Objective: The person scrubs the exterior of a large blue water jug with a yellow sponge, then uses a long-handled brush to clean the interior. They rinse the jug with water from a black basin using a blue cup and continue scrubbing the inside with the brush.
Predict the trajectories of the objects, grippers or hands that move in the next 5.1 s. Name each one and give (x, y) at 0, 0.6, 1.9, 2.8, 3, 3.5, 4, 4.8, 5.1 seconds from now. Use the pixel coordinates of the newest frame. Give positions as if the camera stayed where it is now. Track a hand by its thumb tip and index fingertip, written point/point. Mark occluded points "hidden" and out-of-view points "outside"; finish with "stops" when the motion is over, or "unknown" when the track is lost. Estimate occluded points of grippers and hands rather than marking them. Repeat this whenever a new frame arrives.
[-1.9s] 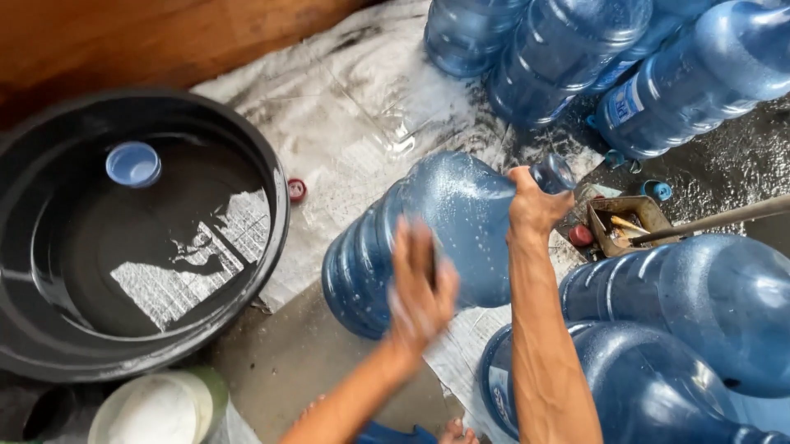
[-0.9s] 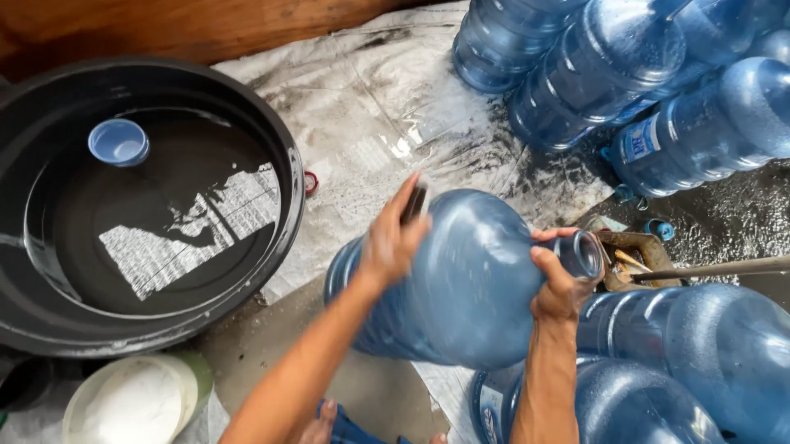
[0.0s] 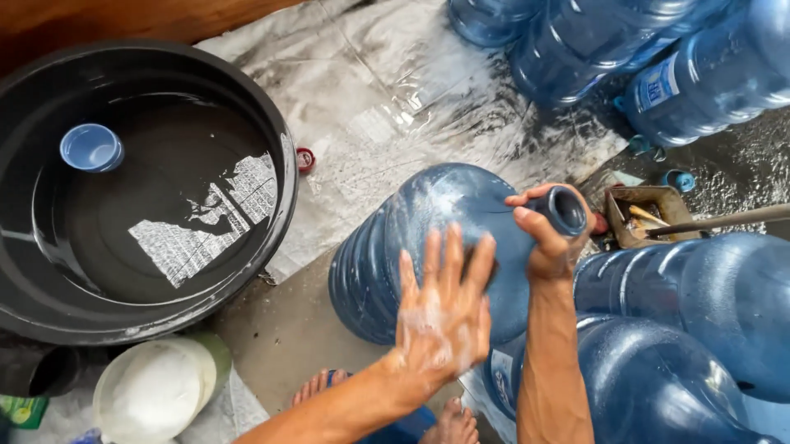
large blue water jug: (432, 253) (431, 278) (424, 231) (435, 235) (434, 243) (405, 223) (427, 252) (442, 223) (429, 251)
small hand scrub brush: (463, 261) (433, 178) (381, 198) (442, 296) (392, 191) (379, 196) (367, 200) (411, 275) (222, 322)
left hand: (482, 269)/(485, 214) (446, 203)/(430, 161) (401, 227)/(377, 177) (432, 304)/(430, 244) (417, 239)/(402, 187) (390, 248)/(382, 200) (386, 215)/(361, 167) (419, 279)/(395, 229) (341, 365)/(326, 370)
right hand: (513, 218)/(530, 201) (464, 227)/(485, 212) (416, 207)/(455, 182) (438, 198)/(459, 182) (466, 191)/(484, 190) (403, 175)/(430, 161) (508, 208)/(526, 192) (554, 180)/(565, 171) (558, 166)/(564, 168)

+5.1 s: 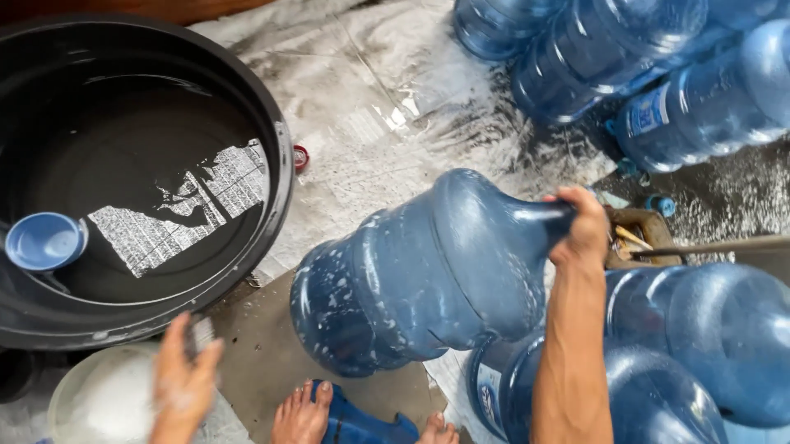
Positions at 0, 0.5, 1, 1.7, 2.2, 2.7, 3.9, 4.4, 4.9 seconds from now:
large blue water jug: (426, 271) (418, 271) (421, 273) (433, 296) (416, 283) (427, 271) (428, 280) (423, 282) (419, 271)
small hand scrub brush: (199, 337) (284, 317) (420, 284) (414, 284) (344, 224) (358, 309) (279, 294) (286, 335) (286, 307)
left hand: (325, 384)/(308, 388) (326, 395)/(315, 386) (424, 289)/(417, 245) (422, 296)/(418, 256) (356, 245)/(342, 214) (364, 306)/(341, 264) (287, 295)/(262, 266) (300, 341)/(264, 300) (300, 304)/(272, 274)
right hand: (559, 193)/(565, 195) (520, 165)/(525, 164) (531, 179)/(535, 183) (557, 201)/(557, 205) (540, 192)/(542, 193) (556, 202)/(563, 204) (570, 232)/(565, 224) (550, 183)/(554, 196) (542, 181)/(550, 190)

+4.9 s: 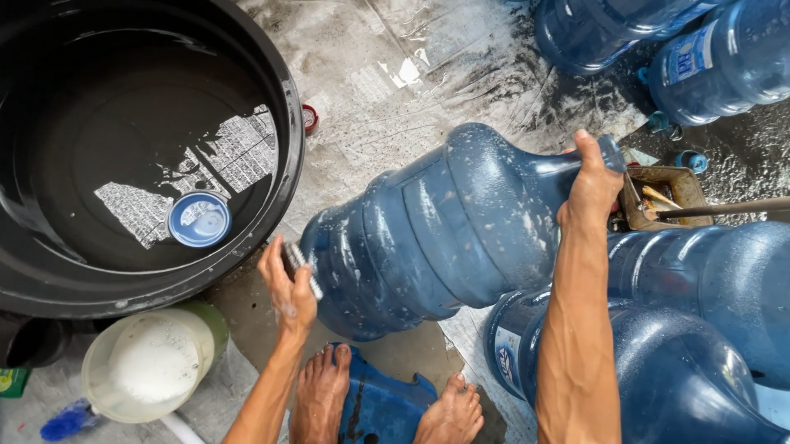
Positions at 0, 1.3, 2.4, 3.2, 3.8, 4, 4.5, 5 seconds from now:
large blue water jug: (438, 232) (431, 224) (426, 219) (426, 221) (429, 224) (432, 221) (436, 234) (442, 232)
small hand scrub brush: (302, 270) hidden (420, 240) (338, 175) (353, 195) (426, 270) (375, 283) (367, 255)
left hand: (316, 267)/(286, 236) (422, 236)/(417, 190) (442, 275)/(444, 235) (362, 184)/(332, 142) (376, 207)/(339, 168) (435, 266)/(426, 235) (385, 271)/(357, 228) (374, 251)/(346, 213)
right hand: (578, 131)/(585, 141) (568, 137)/(569, 139) (560, 123)/(558, 126) (482, 91)/(492, 89) (495, 103)/(497, 102) (500, 102)/(510, 100) (523, 121)/(536, 117) (551, 137)/(549, 135)

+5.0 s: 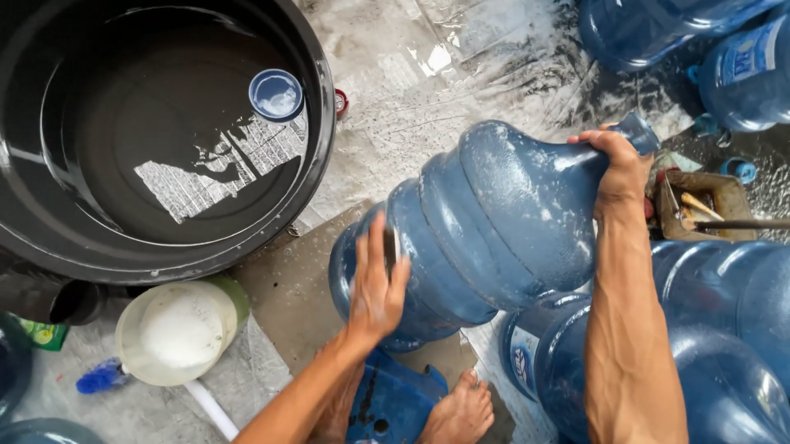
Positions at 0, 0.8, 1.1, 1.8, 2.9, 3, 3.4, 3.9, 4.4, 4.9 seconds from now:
large blue water jug: (467, 231) (443, 226) (450, 218) (456, 231) (441, 222) (436, 224) (439, 221) (459, 233) (450, 227) (449, 224)
small hand scrub brush: (391, 249) (331, 216) (345, 255) (381, 266) (486, 289) (460, 269) (413, 235) (355, 217) (446, 298) (415, 277)
left hand: (399, 245)/(372, 205) (343, 225)/(324, 196) (358, 267)/(337, 229) (396, 272)/(377, 232) (449, 270)/(490, 261) (462, 284)/(479, 253) (432, 251)/(427, 219) (371, 228)/(349, 178) (450, 301)/(461, 280) (427, 291)/(422, 257)
right hand: (589, 139)/(586, 136) (533, 103)/(539, 99) (538, 92)/(546, 101) (547, 103)/(572, 104) (530, 94)/(573, 102) (530, 89)/(588, 98) (525, 89)/(580, 97) (560, 122)/(558, 114) (537, 97)/(555, 94) (543, 106)/(561, 105)

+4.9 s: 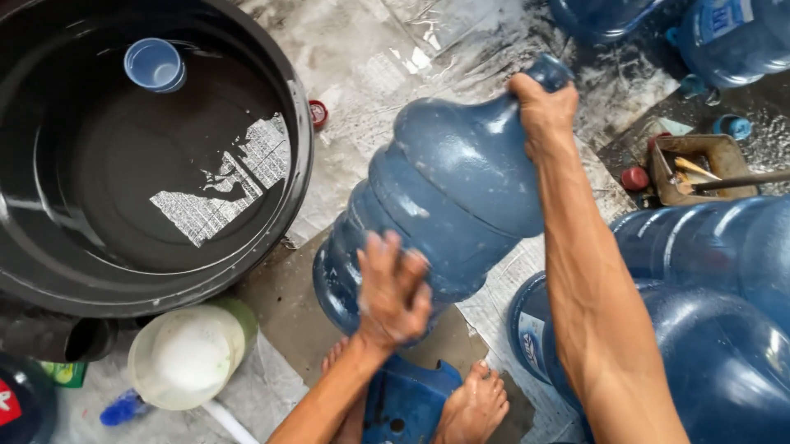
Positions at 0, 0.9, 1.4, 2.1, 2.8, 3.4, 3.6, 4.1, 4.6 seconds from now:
large blue water jug: (434, 212) (441, 202) (446, 221) (452, 221) (442, 235) (435, 213) (440, 207) (446, 209) (449, 198)
small hand scrub brush: (401, 269) (343, 202) (357, 233) (329, 251) (201, 344) (201, 355) (332, 259) (371, 245) (381, 237)
left hand: (415, 281)/(405, 249) (357, 209)/(329, 173) (366, 238)/(339, 203) (356, 258)/(325, 231) (204, 338)/(188, 319) (228, 328)/(221, 324) (337, 263)/(308, 235) (380, 244)/(373, 208) (393, 250)/(384, 212)
right hand: (513, 84)/(531, 80) (535, 87)/(569, 104) (574, 150)/(585, 144) (588, 158)/(591, 154) (527, 175)/(555, 157) (388, 186)/(395, 165) (385, 180)/(389, 160) (386, 181)/(388, 161) (414, 216)/(396, 191)

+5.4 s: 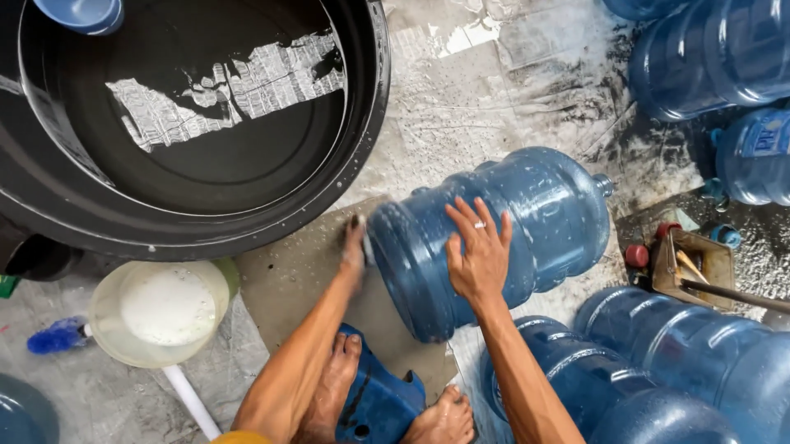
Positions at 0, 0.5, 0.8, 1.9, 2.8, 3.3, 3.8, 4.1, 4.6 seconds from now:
large blue water jug: (490, 241) (492, 203) (503, 202) (443, 183) (466, 186) (450, 182) (469, 183) (468, 185) (462, 185)
small hand scrub brush: (365, 244) (418, 257) (427, 258) hidden hidden hidden hidden hidden hidden
blue plastic cup: (80, 10) (80, 10) (80, 10) (80, 10) (191, 124) (435, 129) (196, 138) (277, 129) (453, 108)
left hand: (365, 219)/(355, 220) (423, 270)/(405, 230) (428, 293)/(454, 263) (110, 98)/(85, 89) (187, 142)/(189, 149) (441, 145)/(434, 85) (212, 160)/(169, 129) (295, 165)/(290, 136) (474, 136)/(436, 84)
right hand: (454, 236)/(446, 208) (422, 170)/(419, 157) (435, 175)/(419, 160) (413, 236)/(437, 185) (451, 225)/(488, 184) (440, 161)/(457, 137) (466, 261)/(508, 245) (472, 262)/(502, 237) (406, 239)/(426, 192)

